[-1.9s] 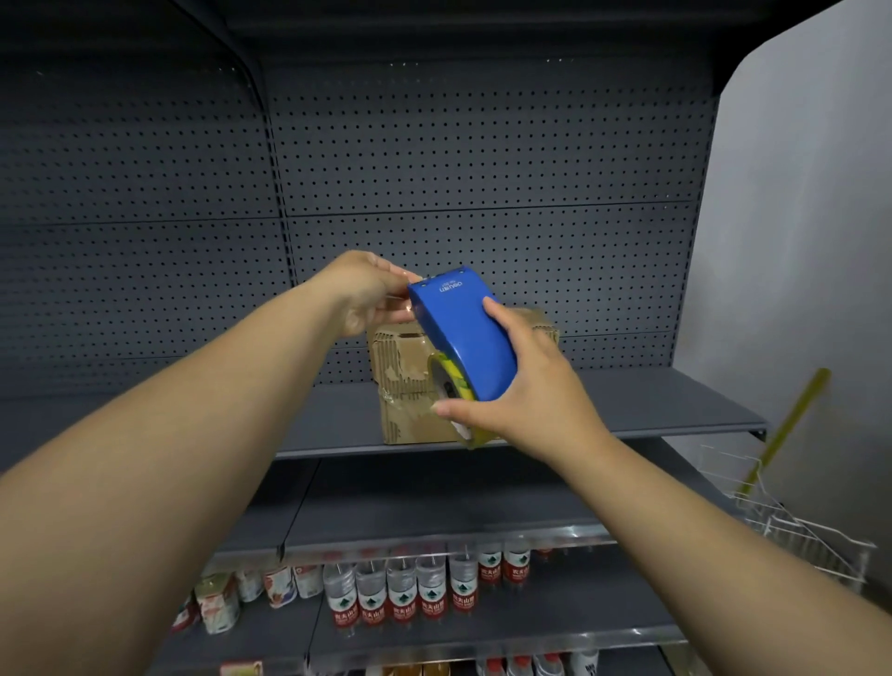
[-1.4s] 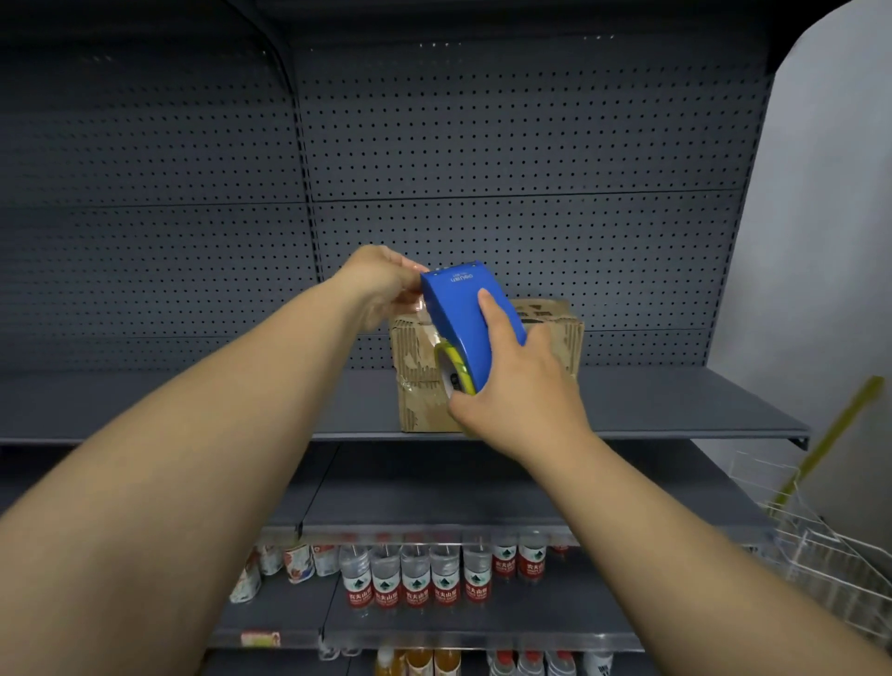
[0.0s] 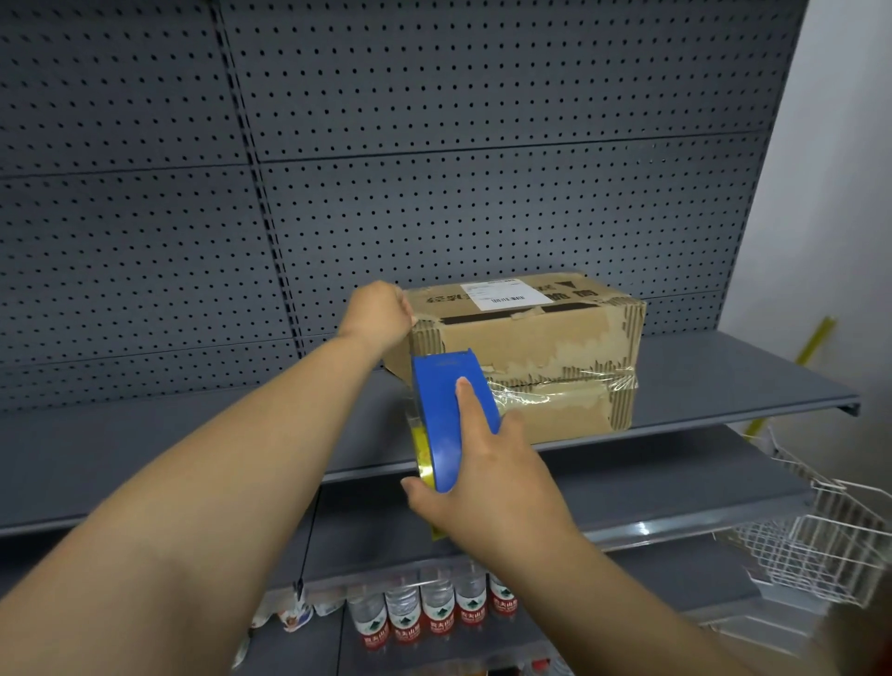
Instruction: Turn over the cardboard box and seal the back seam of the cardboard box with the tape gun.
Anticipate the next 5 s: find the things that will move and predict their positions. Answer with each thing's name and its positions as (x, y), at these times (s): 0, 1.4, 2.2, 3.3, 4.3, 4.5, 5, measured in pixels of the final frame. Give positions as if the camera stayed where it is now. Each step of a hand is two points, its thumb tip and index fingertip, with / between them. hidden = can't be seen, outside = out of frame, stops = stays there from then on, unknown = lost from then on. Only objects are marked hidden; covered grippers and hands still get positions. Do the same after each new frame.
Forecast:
blue tape gun with yellow tape roll: (449, 422) (424, 313) (420, 343) (419, 384) (435, 343) (436, 347) (426, 386)
brown cardboard box: (523, 360) (497, 302) (488, 311) (490, 308) (514, 299) stops
left hand: (405, 314)/(410, 319) (436, 252)/(411, 269) (434, 252)/(410, 272) (420, 253)/(394, 272) (425, 241)/(405, 229) stops
right hand: (403, 478)/(461, 369) (392, 355)/(429, 283) (383, 398)/(426, 311) (389, 432)/(419, 359) (406, 402)/(438, 314) (404, 401)/(439, 317) (367, 436)/(426, 342)

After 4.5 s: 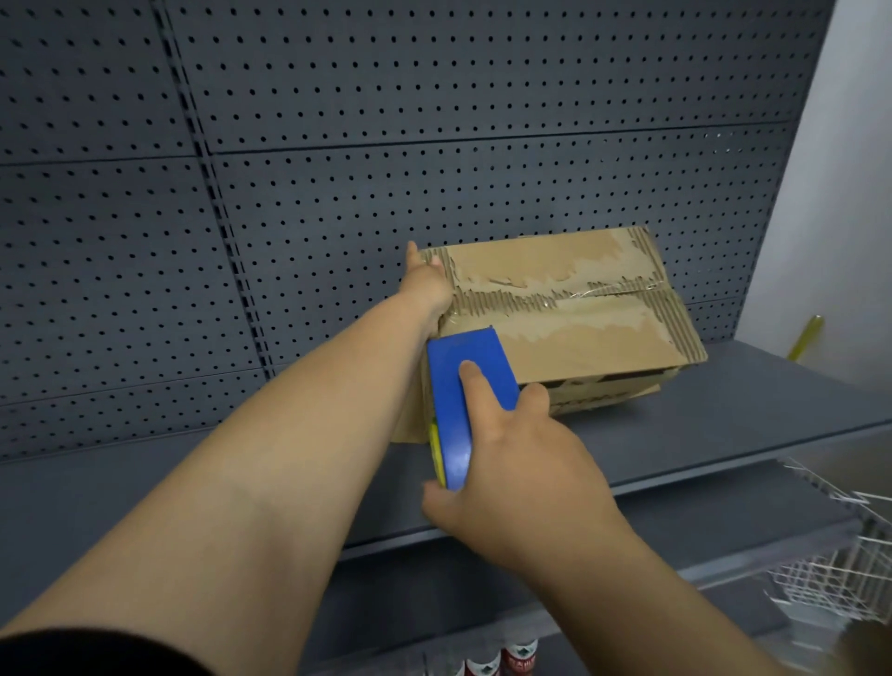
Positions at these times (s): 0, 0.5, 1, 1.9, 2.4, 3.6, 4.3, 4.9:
blue tape gun with yellow tape roll: (461, 400) (456, 464) (456, 480) (499, 512) (485, 522) (522, 489) (500, 506) (480, 507)
left hand: (431, 258)/(404, 240) (430, 260)/(402, 243) (428, 258)/(400, 243) (429, 250)/(435, 268) (462, 302)/(428, 268) stops
right hand: (422, 483)/(462, 357) (374, 549)/(449, 396) (422, 491)/(443, 490) (471, 510)/(470, 519) (455, 516)/(446, 522) (485, 432)/(473, 456) (463, 450)/(458, 483) (451, 449)/(444, 472)

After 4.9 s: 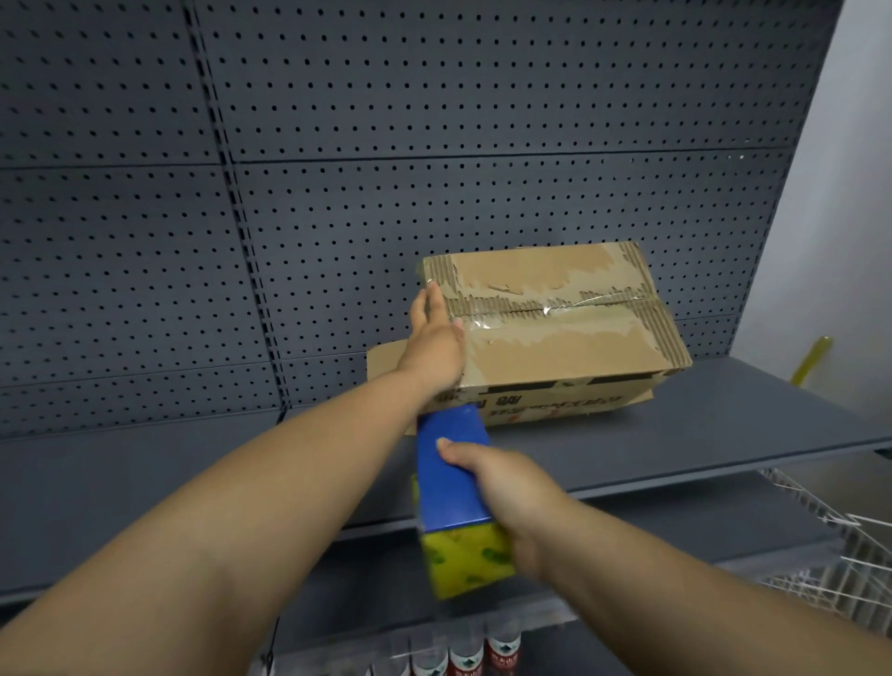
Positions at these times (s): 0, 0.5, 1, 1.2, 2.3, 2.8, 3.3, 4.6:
blue tape gun with yellow tape roll: (457, 495) (510, 516) (582, 401) (581, 396) (611, 383) (654, 319) (679, 337) (811, 324)
brown cardboard box: (544, 333) (545, 333) (541, 328) (538, 327) (537, 338) (525, 389) (552, 405) (552, 405)
left hand: (453, 313)/(424, 279) (453, 314)/(427, 280) (490, 403)/(449, 299) (481, 413)/(445, 301) (477, 269)/(424, 241) (493, 328)/(447, 295) (483, 343)/(480, 349) (699, 222)/(712, 229)
right hand: (434, 440)/(427, 461) (484, 466)/(472, 490) (568, 360)/(552, 376) (568, 356)/(554, 373) (597, 348)/(576, 372) (653, 325)/(630, 319) (669, 381)/(653, 352) (814, 355)/(782, 340)

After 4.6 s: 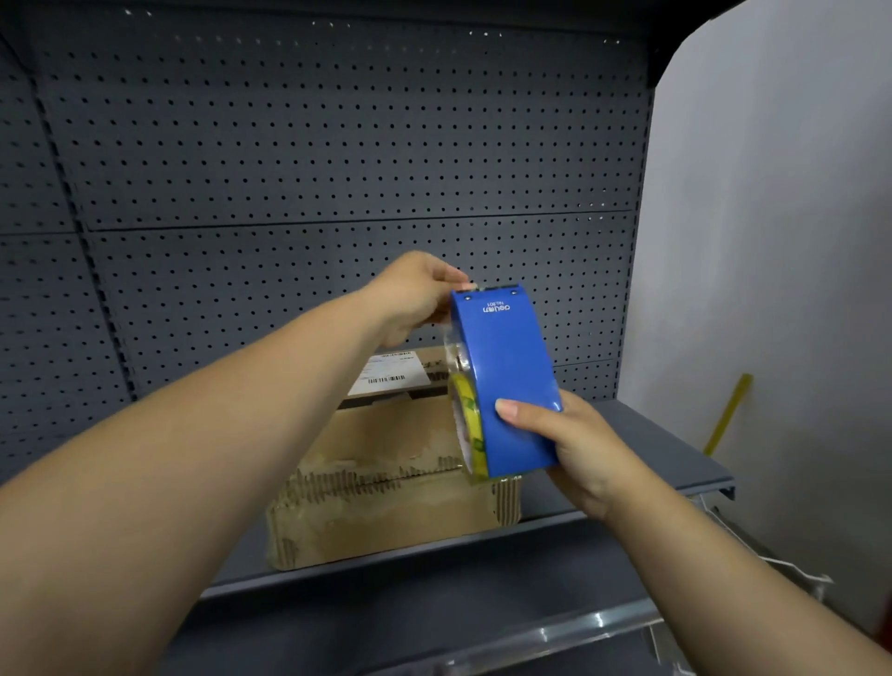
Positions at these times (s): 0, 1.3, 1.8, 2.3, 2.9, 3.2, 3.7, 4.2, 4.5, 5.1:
blue tape gun with yellow tape roll: (502, 383) (624, 508) (569, 507) (577, 486) (573, 485) (575, 484) (556, 400) (557, 420) (552, 428) (541, 429)
brown cardboard box: (394, 463) (394, 463) (394, 463) (394, 463) (394, 463) (392, 449) (403, 427) (392, 410) (385, 413) (378, 407)
left hand: (468, 287)/(473, 293) (560, 352)/(554, 357) (546, 356)/(539, 360) (532, 360)/(521, 368) (515, 365)/(516, 334) (523, 384)/(522, 399) (517, 332)/(502, 347) (510, 308)/(492, 324) (503, 319)/(502, 321) (493, 341)/(504, 337)
right hand: (499, 412)/(484, 398) (622, 561)/(586, 531) (559, 570)/(522, 548) (565, 512)/(533, 502) (553, 498)/(530, 496) (556, 491)/(538, 488) (545, 396)/(524, 400) (561, 422)/(529, 423) (554, 429)/(524, 430) (538, 418)/(518, 428)

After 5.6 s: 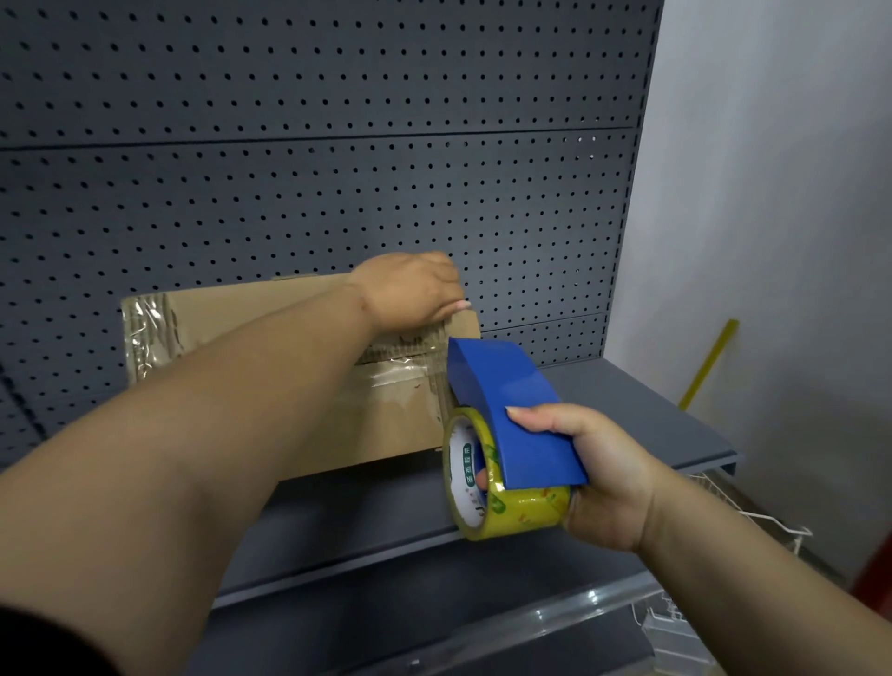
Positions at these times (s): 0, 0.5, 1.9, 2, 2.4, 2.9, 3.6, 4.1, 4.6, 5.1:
blue tape gun with yellow tape roll: (509, 435) (526, 426) (569, 531) (569, 538) (547, 528) (536, 517) (562, 403) (532, 408) (550, 421) (550, 421)
brown cardboard box: (314, 379) (304, 356) (299, 374) (301, 376) (299, 381) (298, 380) (281, 374) (279, 363) (282, 363) (285, 374)
left hand: (471, 299)/(443, 302) (445, 265)/(437, 268) (465, 316)/(444, 313) (468, 318)/(447, 311) (465, 314)/(453, 309) (472, 319)/(457, 316) (438, 308)/(441, 283) (432, 309)/(441, 280) (431, 309)/(441, 282) (272, 285)/(268, 257)
right hand: (505, 428)/(468, 428) (534, 412)/(491, 425) (572, 563)/(537, 557) (556, 552)/(535, 548) (507, 480)/(507, 509) (494, 463)/(498, 499) (534, 408)/(558, 408) (531, 363)/(548, 389) (489, 313)/(457, 308) (494, 314)/(462, 312)

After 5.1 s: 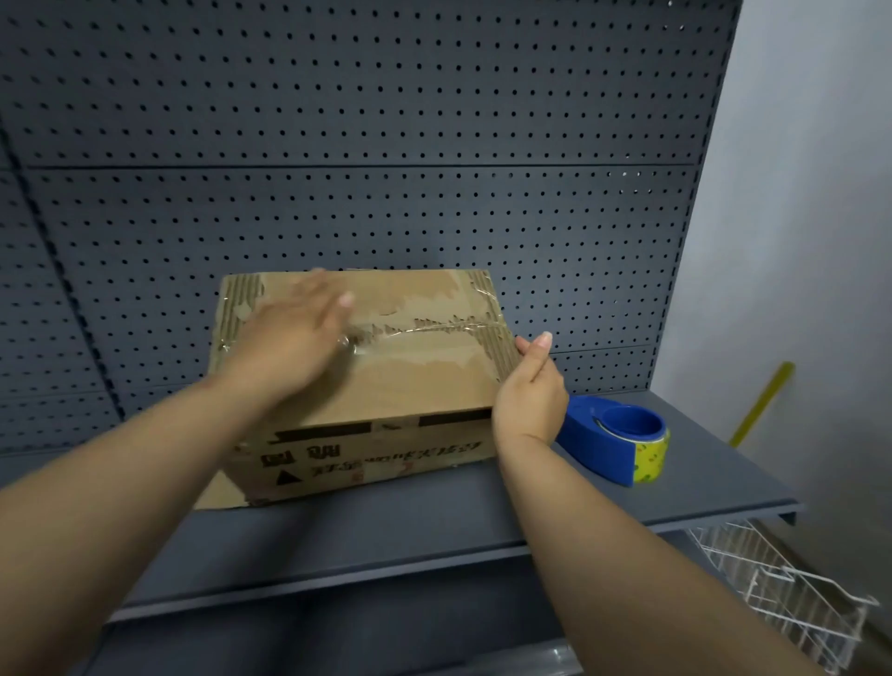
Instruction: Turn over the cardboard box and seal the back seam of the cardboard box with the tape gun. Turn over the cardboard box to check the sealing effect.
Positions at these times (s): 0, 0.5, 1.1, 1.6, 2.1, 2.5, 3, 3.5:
brown cardboard box: (369, 379) (366, 383) (369, 393) (375, 399) (361, 410) (357, 459) (354, 387) (355, 422)
left hand: (352, 298)/(345, 272) (189, 334)/(226, 340) (121, 354)/(213, 357) (182, 349)/(218, 346) (192, 379)/(218, 356) (151, 352)/(216, 420) (187, 327)/(212, 354) (182, 370)/(217, 373)
right hand: (554, 338)/(518, 334) (542, 350)/(510, 345) (566, 342)/(495, 379) (568, 428)/(548, 444) (520, 437)/(493, 432) (500, 328)/(503, 371) (476, 307)/(467, 320) (474, 345)/(491, 349)

